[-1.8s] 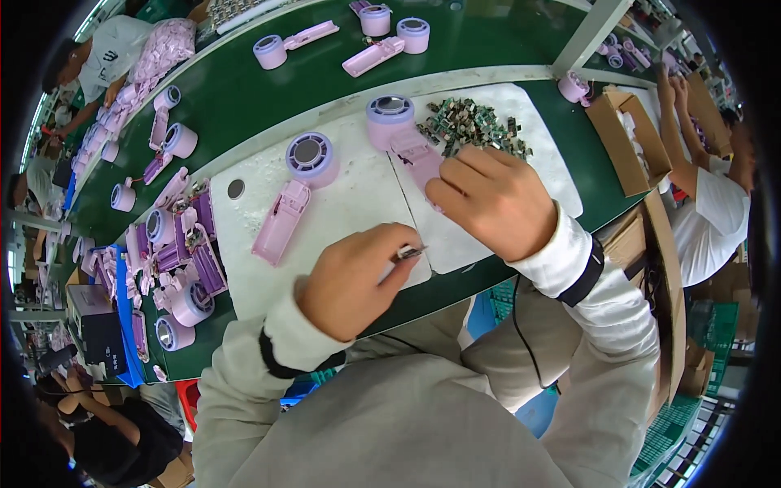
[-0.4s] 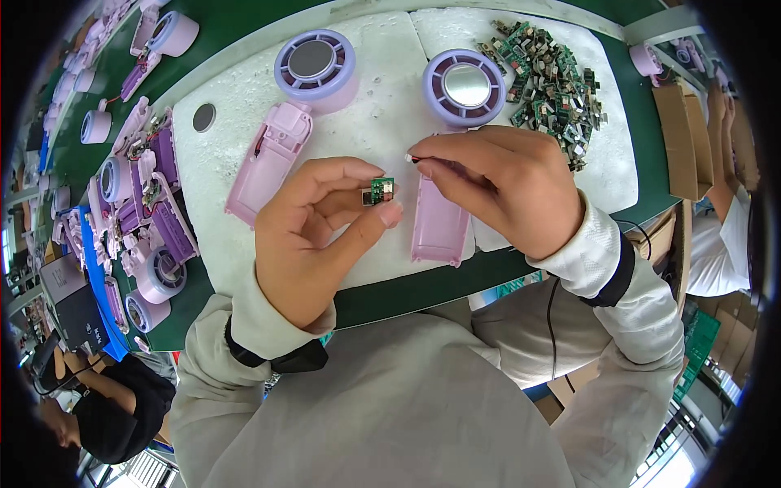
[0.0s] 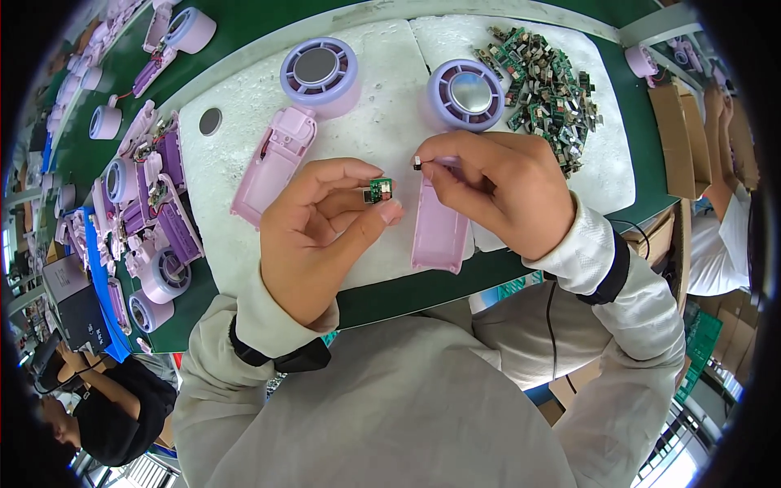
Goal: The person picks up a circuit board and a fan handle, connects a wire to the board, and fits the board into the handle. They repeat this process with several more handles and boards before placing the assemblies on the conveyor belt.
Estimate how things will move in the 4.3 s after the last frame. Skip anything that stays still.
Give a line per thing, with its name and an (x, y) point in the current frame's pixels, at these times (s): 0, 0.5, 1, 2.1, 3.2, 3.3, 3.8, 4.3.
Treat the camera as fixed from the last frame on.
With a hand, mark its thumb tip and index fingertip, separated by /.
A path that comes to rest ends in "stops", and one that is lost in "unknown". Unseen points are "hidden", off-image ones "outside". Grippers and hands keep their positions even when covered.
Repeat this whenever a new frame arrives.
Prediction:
pink handheld fan body: (448, 177) (435, 198) (433, 201) (440, 197) (445, 213) (448, 212) (446, 204) (437, 197)
small green circuit board: (378, 190) (381, 201) (378, 200) (387, 184) (406, 209) (409, 211) (405, 193) (396, 188)
left hand: (389, 220)/(376, 173) (395, 222)/(377, 183) (392, 219)/(377, 180) (380, 212)/(384, 162) (384, 228)/(402, 194) (390, 233)/(408, 198) (388, 214)/(406, 176) (380, 206)/(396, 172)
right hand: (442, 175)/(429, 158) (430, 215)/(418, 196) (427, 214)/(413, 196) (428, 192)/(421, 173) (444, 209)/(431, 186) (449, 212)/(435, 192) (435, 209)/(422, 171) (435, 201)/(418, 176)

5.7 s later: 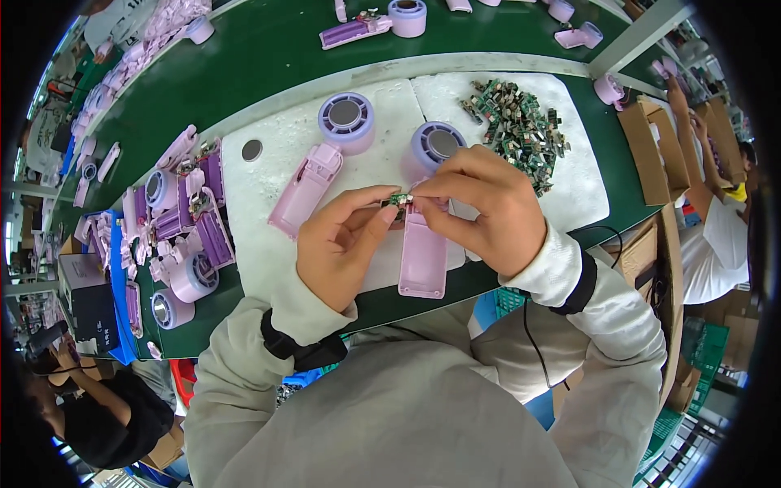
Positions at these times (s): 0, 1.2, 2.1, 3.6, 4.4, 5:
pink handheld fan body: (428, 210) (432, 214) (484, 126) outside hidden hidden
pink handheld fan body: hidden outside outside outside (427, 188) (436, 202)
small green circuit board: hidden hidden hidden (490, 204) (370, 183) (393, 210)
left hand: (390, 220)/(394, 193) (396, 214)/(406, 191) (423, 229)/(416, 179) (491, 211)/(497, 188) (373, 208)/(369, 183) (391, 229)/(387, 197)
right hand: (434, 211)/(426, 193) (441, 204)/(435, 190) (487, 102)/(472, 92) outside (463, 189)/(435, 159) (432, 207)/(420, 196)

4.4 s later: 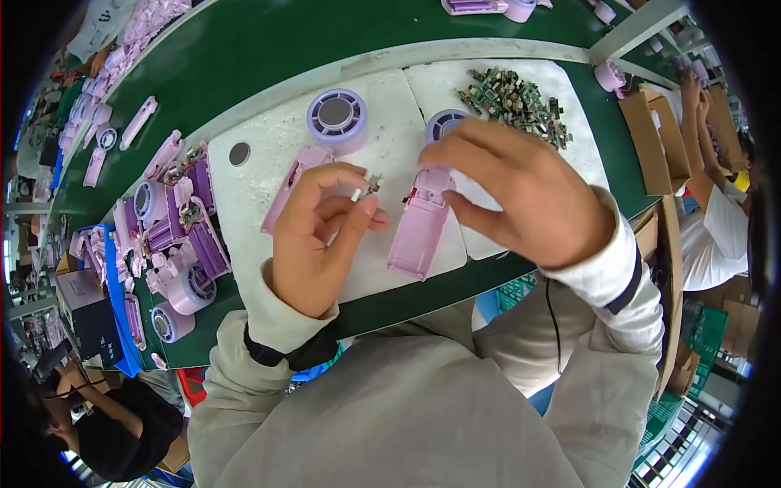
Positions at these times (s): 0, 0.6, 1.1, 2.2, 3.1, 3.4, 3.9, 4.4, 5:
pink handheld fan body: (430, 195) (439, 203) (438, 200) (433, 205) (437, 203) (429, 208) (428, 206) (430, 212) (489, 65)
small green circuit board: (369, 187) (398, 201) (391, 194) (396, 178) (400, 192) (392, 196) (393, 198) (393, 208) (427, 34)
left hand: (373, 213)/(368, 187) (392, 233)/(387, 200) (386, 228)/(383, 194) (389, 215)/(389, 177) (388, 215)/(394, 184) (389, 218)/(395, 186) (393, 218)/(402, 185) (391, 224)/(396, 192) (428, 199)/(410, 143)
right hand: (467, 192)/(438, 164) (434, 210)/(422, 199) (430, 207)/(425, 195) (429, 203)/(425, 190) (438, 203)/(433, 189) (437, 200)/(431, 187) (436, 198)/(430, 189) (425, 215)/(421, 205) (472, 65)/(469, 69)

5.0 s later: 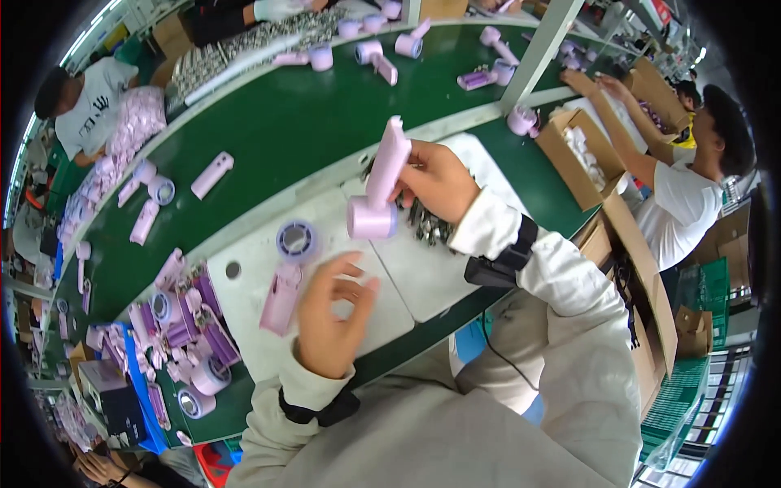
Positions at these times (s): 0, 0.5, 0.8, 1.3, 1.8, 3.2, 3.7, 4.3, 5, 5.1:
pink handheld fan body: (383, 183) (322, 110) (348, 81) stops
small green circuit board: (339, 169) (345, 98) (348, 70) (348, 70) (348, 70) (348, 70) hidden hidden hidden hidden
pink fan body with purple battery: (377, 60) (377, 60) (377, 60) (377, 60) (397, 49) (355, 277) (361, 277) (354, 263) (352, 274) (353, 275)
small green circuit board: hidden hidden hidden hidden hidden (360, 275) (374, 262) (373, 248) (358, 259) (359, 259)
left hand: (370, 287)/(348, 249) (418, 252)/(413, 226) (418, 259)/(417, 245) (419, 271)/(421, 256) (423, 272)/(421, 258) (368, 292)/(356, 266) (372, 310)/(365, 274) (351, 282)/(348, 268) (356, 288)/(359, 274) (357, 289)/(359, 273)
right hand: (382, 174)/(383, 176) (325, 96)/(328, 96) (410, 52)/(422, 56) (425, 73)/(435, 78) (416, 55)/(427, 53) (390, 319)/(382, 297) (388, 278)/(377, 256) (384, 260)/(368, 249) (378, 267)/(359, 248) (379, 267)/(360, 248)

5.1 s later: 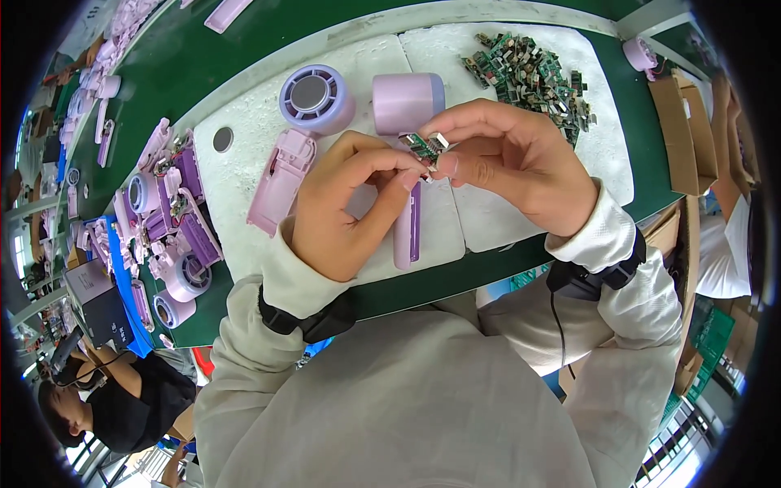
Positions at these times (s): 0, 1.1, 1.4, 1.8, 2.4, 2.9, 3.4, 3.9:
small green circuit board: (425, 148) (426, 141) (428, 141) (430, 150) (418, 150) (417, 145) (411, 147) (409, 142)

